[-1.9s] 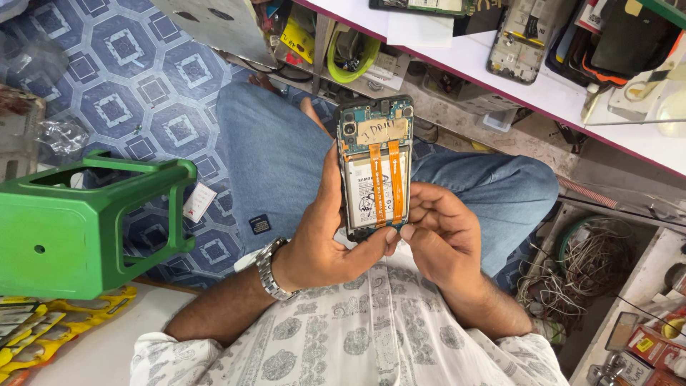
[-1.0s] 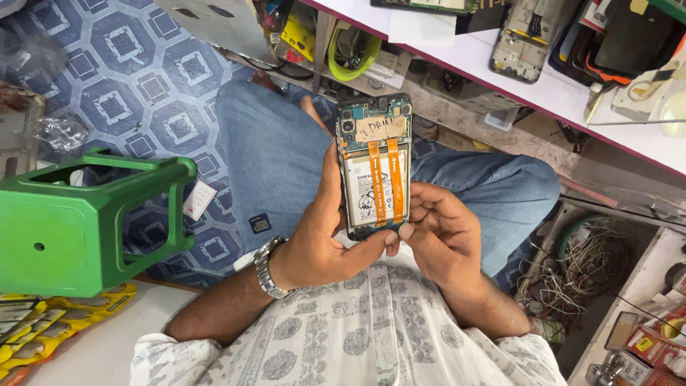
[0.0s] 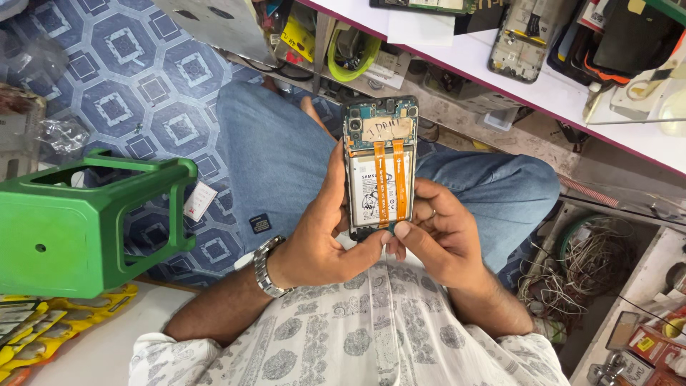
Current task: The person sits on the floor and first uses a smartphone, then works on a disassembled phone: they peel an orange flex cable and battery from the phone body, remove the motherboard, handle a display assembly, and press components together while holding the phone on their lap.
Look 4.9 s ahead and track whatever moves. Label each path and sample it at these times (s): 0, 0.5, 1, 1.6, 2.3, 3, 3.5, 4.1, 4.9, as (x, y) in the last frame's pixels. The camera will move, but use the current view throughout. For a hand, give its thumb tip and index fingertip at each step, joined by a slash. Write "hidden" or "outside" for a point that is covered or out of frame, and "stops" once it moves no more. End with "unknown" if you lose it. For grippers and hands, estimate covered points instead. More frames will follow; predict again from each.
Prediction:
opened smartphone with orange flex cables: (381, 168) (388, 179) (392, 183) (374, 165) (448, 199) outside outside stops
green keypad-phone circuit board with display: (429, 5) (429, 5) (429, 5) (429, 5) (429, 5) (429, 5) (429, 5) (429, 5) outside
left hand: (379, 238)/(341, 137) (379, 246)/(352, 147) (383, 247)/(359, 146) (365, 196)/(351, 124) (336, 163)/(342, 132) (322, 135)/(329, 121) (323, 133)/(329, 118) (319, 134)/(326, 120) (319, 130)/(327, 116)
right hand: (406, 227)/(404, 184) (403, 229)/(394, 192) (402, 232)/(396, 190) (391, 210)/(381, 176) (480, 218)/(459, 193) outside outside (468, 16)/outside (501, 22)/outside

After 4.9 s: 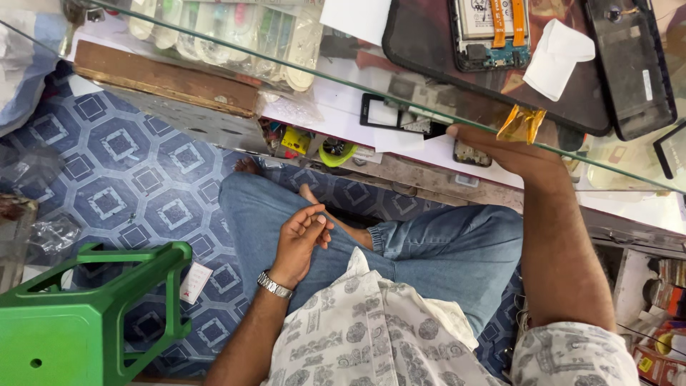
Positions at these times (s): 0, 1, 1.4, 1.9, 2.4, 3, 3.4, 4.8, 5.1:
green keypad-phone circuit board with display: (427, 107) (437, 131) (415, 213) (385, 263) (376, 257) (374, 254) (374, 257) (385, 260) (385, 260)
left hand: (323, 217)/(328, 203) (411, 172)/(402, 131) (376, 228)/(378, 193) (362, 284)/(373, 240) (357, 270)/(377, 233) (352, 269)/(375, 228) (350, 273)/(374, 231) (360, 277)/(386, 229) (361, 278)/(385, 232)
right hand: (458, 135)/(466, 108) (460, 163)/(478, 138) (436, 244)/(455, 211) (390, 306)/(421, 273) (390, 319)/(414, 280) (409, 300)/(415, 291) (409, 299)/(413, 294) unknown

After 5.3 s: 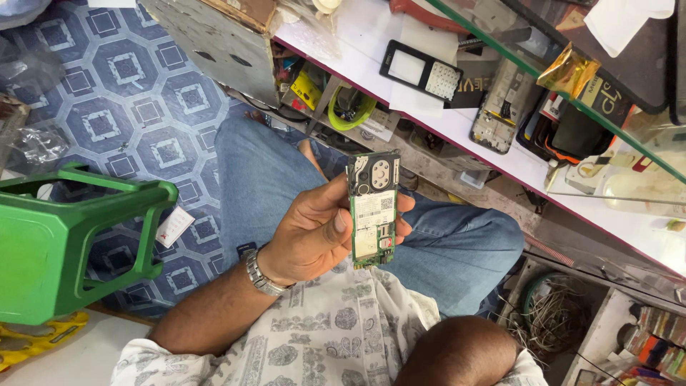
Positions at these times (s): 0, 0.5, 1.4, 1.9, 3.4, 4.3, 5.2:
green keypad-phone circuit board with display: (374, 210) (368, 206) (364, 211) (370, 214) (413, 219) (422, 236) (439, 263)
left hand: (342, 218)/(384, 179) (337, 215)/(373, 176) (330, 219)/(369, 180) (338, 222)/(379, 177) (365, 264)/(385, 232) (374, 271)/(398, 240) (419, 316)/(447, 309)

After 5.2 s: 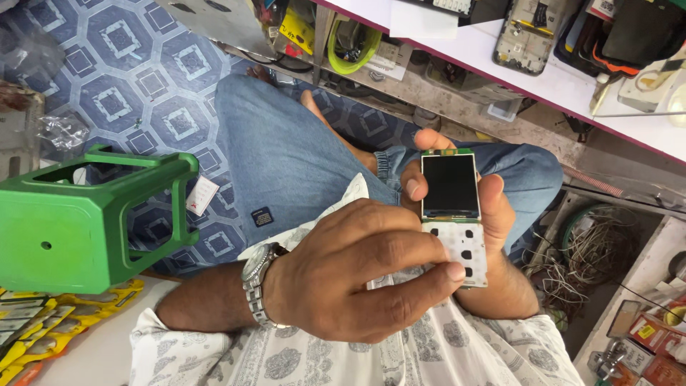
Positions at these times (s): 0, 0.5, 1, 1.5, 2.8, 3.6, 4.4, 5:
green keypad-phone circuit board with display: (453, 218) (450, 221) (445, 218) (447, 223) (468, 243) (479, 183) (462, 166) (461, 170)
left hand: (430, 280)/(458, 276) (434, 286)/(455, 281) (433, 291)/(456, 278) (429, 292)/(453, 281) (432, 312)/(455, 315) (442, 257)/(442, 230) (412, 234)/(426, 219) (410, 239)/(417, 217)
right hand: (503, 182)/(425, 149) (498, 181)/(414, 156) (490, 179)/(409, 159) (492, 184)/(411, 165) (529, 217)/(437, 157) (549, 166)/(475, 82) (522, 148)/(452, 64) (520, 153)/(447, 69)

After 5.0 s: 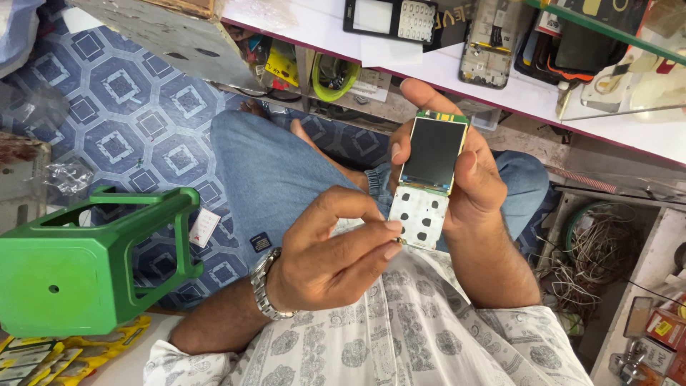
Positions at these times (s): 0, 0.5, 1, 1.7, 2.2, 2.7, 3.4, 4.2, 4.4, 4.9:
green keypad-phone circuit board with display: (429, 181) (428, 186) (423, 190) (422, 194) (428, 199) (425, 205) (382, 194) (377, 213) (377, 214) (376, 208)
left hand: (391, 249)/(393, 227) (373, 238)/(393, 192) (378, 244)/(395, 221) (383, 253)/(397, 228) (388, 262)/(405, 233) (390, 259)/(409, 233) (370, 243)/(379, 212) (363, 219)/(366, 204) (364, 216)/(368, 201) (365, 212)/(355, 160)
right hand: (476, 162)/(410, 93) (470, 177)/(413, 100) (459, 187)/(408, 100) (457, 196)/(409, 107) (470, 194)/(410, 110) (465, 207)/(409, 117) (404, 198)/(390, 177) (398, 218)/(383, 196) (394, 221)/(379, 196) (401, 211)/(376, 188)

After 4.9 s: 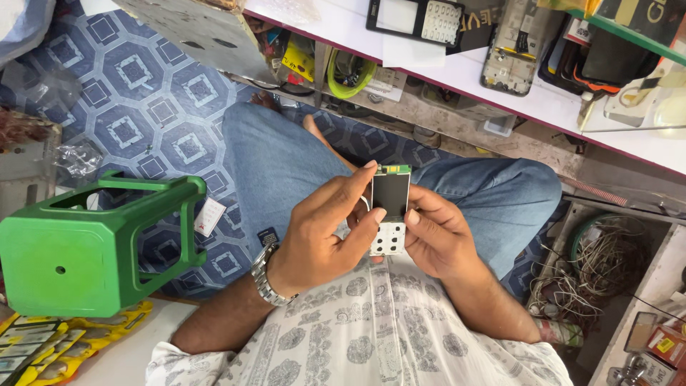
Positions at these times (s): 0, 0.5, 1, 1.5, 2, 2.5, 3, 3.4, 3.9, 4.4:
green keypad-phone circuit board with display: (390, 211) (396, 208) (407, 208) (408, 211) (407, 214) (406, 216) (406, 215) (405, 215) (393, 214) (381, 207)
left hand: (379, 215)/(374, 163) (386, 216)/(383, 174) (388, 250)/(398, 240) (393, 256)/(395, 233) (395, 252)/(387, 221) (390, 254)/(384, 215) (390, 252)/(374, 197) (390, 251)/(374, 194) (379, 224)/(368, 174) (373, 207)/(374, 180)
right hand: (414, 215)/(390, 191) (422, 212)/(395, 185) (430, 213)/(402, 184) (434, 215)/(406, 187) (436, 218)/(402, 192) (433, 219)/(399, 195) (434, 218)/(398, 193) (433, 218)/(397, 193) (421, 220)/(390, 197) (394, 209)/(376, 199)

